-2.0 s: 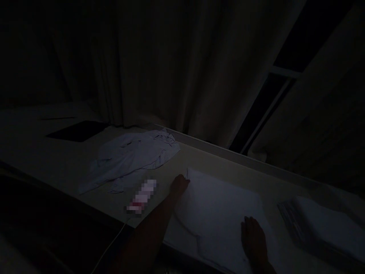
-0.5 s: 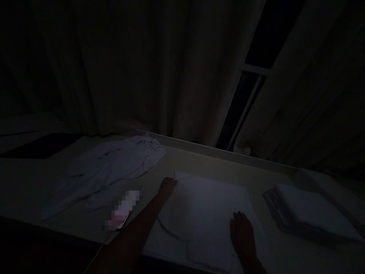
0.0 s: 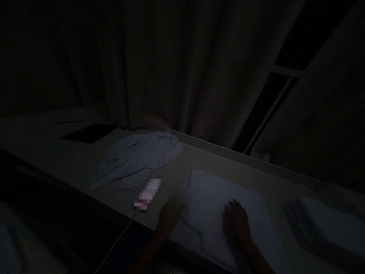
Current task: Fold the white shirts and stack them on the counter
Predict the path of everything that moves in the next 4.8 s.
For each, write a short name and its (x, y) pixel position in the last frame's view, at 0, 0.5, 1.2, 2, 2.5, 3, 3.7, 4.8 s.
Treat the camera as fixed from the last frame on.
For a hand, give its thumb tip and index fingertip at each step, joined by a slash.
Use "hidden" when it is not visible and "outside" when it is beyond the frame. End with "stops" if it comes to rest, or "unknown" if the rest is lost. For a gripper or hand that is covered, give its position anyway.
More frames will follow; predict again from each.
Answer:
white shirt: (225, 221) (227, 221) (226, 217) (226, 217) (226, 217) (226, 217) (245, 224) (246, 221)
left hand: (182, 205)/(179, 203) (187, 203)/(185, 203) (186, 213)/(186, 198) (186, 215)/(183, 197) (184, 217)/(181, 200) (191, 215)/(189, 198) (275, 234)/(273, 232) (281, 239)/(277, 234)
right hand: (227, 213)/(228, 204) (189, 199)/(190, 189) (188, 203)/(188, 192) (183, 177)/(189, 169) (183, 176)/(188, 168) (280, 255)/(279, 246) (286, 253)/(284, 244) (270, 228)/(265, 225)

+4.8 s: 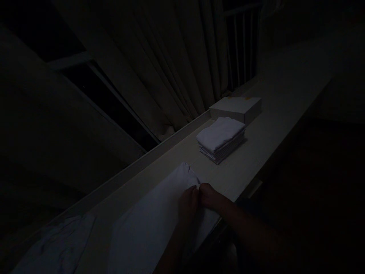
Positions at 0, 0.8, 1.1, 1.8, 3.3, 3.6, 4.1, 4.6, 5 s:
white shirt: (161, 225) (159, 225) (161, 225) (157, 228) hidden (163, 233) stops
left hand: (197, 191)/(198, 187) (190, 197)/(190, 191) (198, 196)/(196, 185) (204, 200)/(200, 185) (204, 200)/(198, 185) (204, 200)/(198, 184) (204, 200)/(197, 184) (176, 195)/(173, 186) (137, 220)/(133, 211)
right hand: (194, 188)/(191, 191) (200, 188)/(200, 189) (201, 190)/(203, 188) (202, 194)/(196, 188) unknown

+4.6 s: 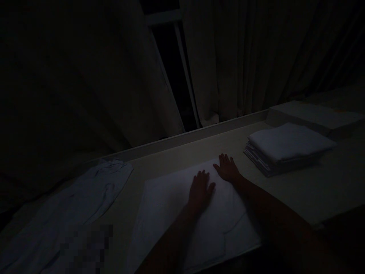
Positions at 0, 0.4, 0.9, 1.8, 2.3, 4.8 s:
white shirt: (191, 217) (191, 217) (191, 217) (191, 217) (191, 217) (193, 230)
left hand: (214, 186)/(211, 175) (167, 188)/(164, 179) (158, 192)/(153, 183) (158, 192)/(154, 182) (158, 249)/(161, 224) (134, 270)/(134, 270)
right hand: (215, 165)/(221, 156) (215, 166)/(220, 157) (193, 173)/(196, 161) (215, 167)/(219, 157) (244, 214)/(235, 196) (277, 250)/(259, 231)

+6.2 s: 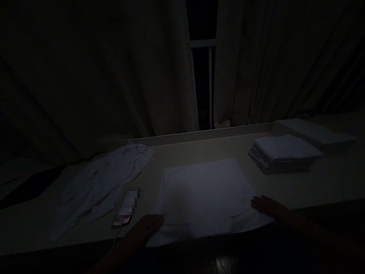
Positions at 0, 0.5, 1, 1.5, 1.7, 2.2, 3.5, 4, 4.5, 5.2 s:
white shirt: (205, 199) (204, 199) (206, 196) (206, 194) (205, 195) (206, 201) (206, 175) (206, 186) (207, 184) (207, 182)
left hand: (148, 232)/(163, 222) (152, 237)/(164, 222) (158, 218)/(164, 214) (159, 212)/(163, 213) (159, 213)/(164, 213) (150, 231)/(165, 221) (172, 185)/(171, 178) (167, 193)/(165, 186) (170, 188)/(167, 181) (166, 179)/(163, 181)
right hand: (269, 223)/(256, 206) (267, 214)/(256, 206) (266, 217)/(256, 205) (263, 216)/(253, 205) (265, 216)/(254, 203) (267, 218)/(256, 212) (242, 172)/(241, 172) (246, 180)/(244, 180) (243, 176)/(243, 176) (244, 168)/(247, 170)

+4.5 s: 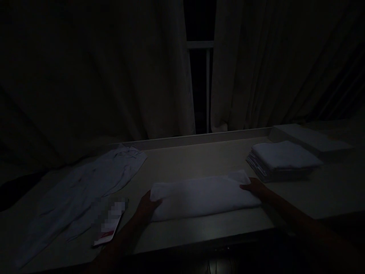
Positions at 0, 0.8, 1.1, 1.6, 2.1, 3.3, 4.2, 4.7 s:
left hand: (163, 199)/(159, 190) (158, 188)/(155, 191) (193, 211)/(194, 195) (194, 205)/(194, 189) (168, 196)/(170, 186) (169, 197)/(169, 186) (186, 204)/(187, 192) (203, 207)/(205, 193)
right hand: (241, 186)/(242, 185) (243, 177)/(246, 178) (210, 198)/(208, 185) (199, 203)/(200, 187) (199, 202)/(200, 187) (223, 184)/(221, 174) (217, 185)/(215, 175) (206, 211)/(203, 194)

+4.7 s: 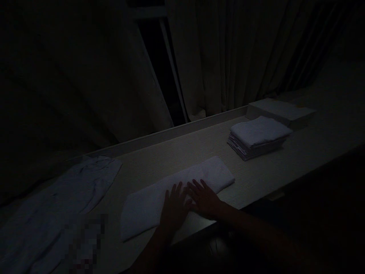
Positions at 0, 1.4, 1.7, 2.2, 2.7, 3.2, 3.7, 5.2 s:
left hand: (189, 202)/(188, 187) (191, 204)/(188, 188) (168, 195)/(165, 183) (142, 196)/(140, 188) (122, 228)/(126, 233) (127, 228)/(127, 236) (123, 220)/(122, 215) (187, 194)/(182, 181)
right hand: (189, 206)/(186, 189) (208, 168)/(214, 159) (207, 169)/(212, 159) (207, 169)/(213, 159) (208, 169)/(213, 159) (209, 169)/(214, 160) stops

